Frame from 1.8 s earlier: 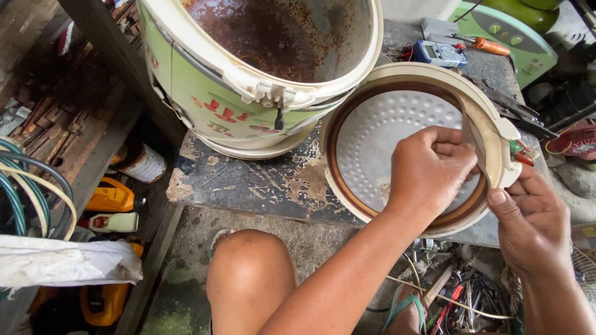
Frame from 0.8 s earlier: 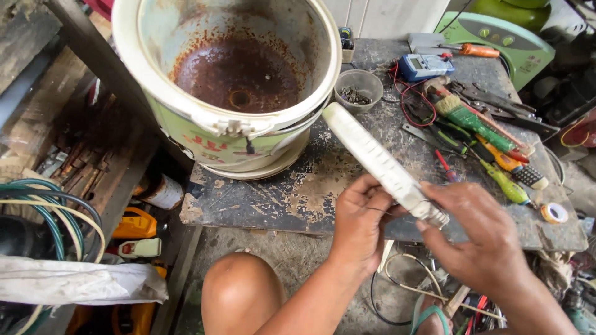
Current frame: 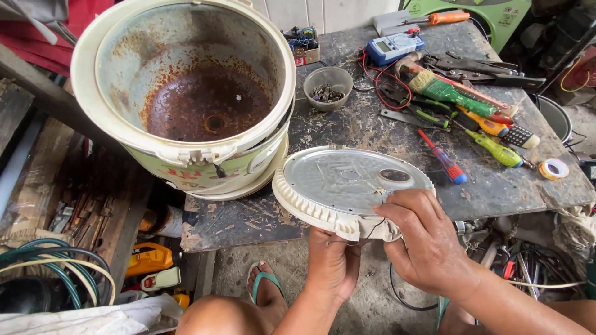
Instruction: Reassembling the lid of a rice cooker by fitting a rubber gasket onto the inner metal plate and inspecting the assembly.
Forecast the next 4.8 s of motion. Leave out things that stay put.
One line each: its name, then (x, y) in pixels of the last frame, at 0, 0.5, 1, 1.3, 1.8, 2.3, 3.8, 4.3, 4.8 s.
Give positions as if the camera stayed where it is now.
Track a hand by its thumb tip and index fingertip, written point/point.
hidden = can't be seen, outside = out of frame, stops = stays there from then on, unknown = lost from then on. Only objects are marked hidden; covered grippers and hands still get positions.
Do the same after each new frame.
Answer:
left hand: (363, 224)/(351, 197) (358, 237)/(352, 209) (358, 245)/(358, 223) (351, 239)/(353, 220) (350, 236)/(351, 218) (345, 238)/(350, 215) (342, 228)/(353, 210) (340, 229)/(347, 210) (339, 225)/(363, 206)
right hand: (397, 233)/(380, 209) (385, 255)/(373, 219) (380, 240)/(373, 230) (378, 241)/(378, 234) (384, 233)/(380, 227) (382, 232)/(380, 229) (426, 217)/(416, 211) (438, 217)/(432, 213) (441, 218)/(438, 201)

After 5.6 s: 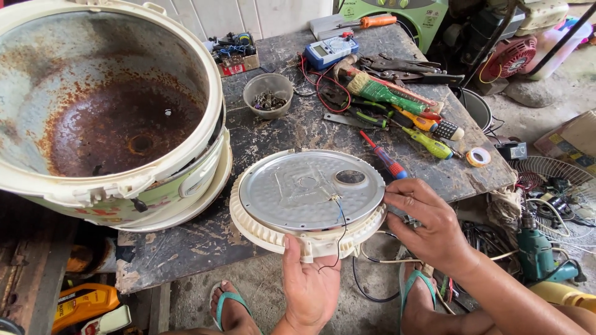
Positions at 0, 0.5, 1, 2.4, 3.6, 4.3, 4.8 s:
round rice cooker lid with metal plate and cream rim: (309, 197) (306, 201) (308, 203) (315, 204) (320, 195) (327, 193) (334, 189)
left hand: (287, 240)/(304, 205) (290, 249)/(309, 239) (297, 252)/(307, 223) (306, 250)/(327, 222) (323, 253)/(317, 213) (257, 202)/(274, 182) (265, 198)/(279, 176)
right hand: (388, 212)/(380, 195) (385, 227)/(378, 214) (385, 226)/(381, 214) (366, 248)/(342, 241) (342, 251)/(335, 242) (352, 247)/(346, 235) (364, 238)/(356, 229)

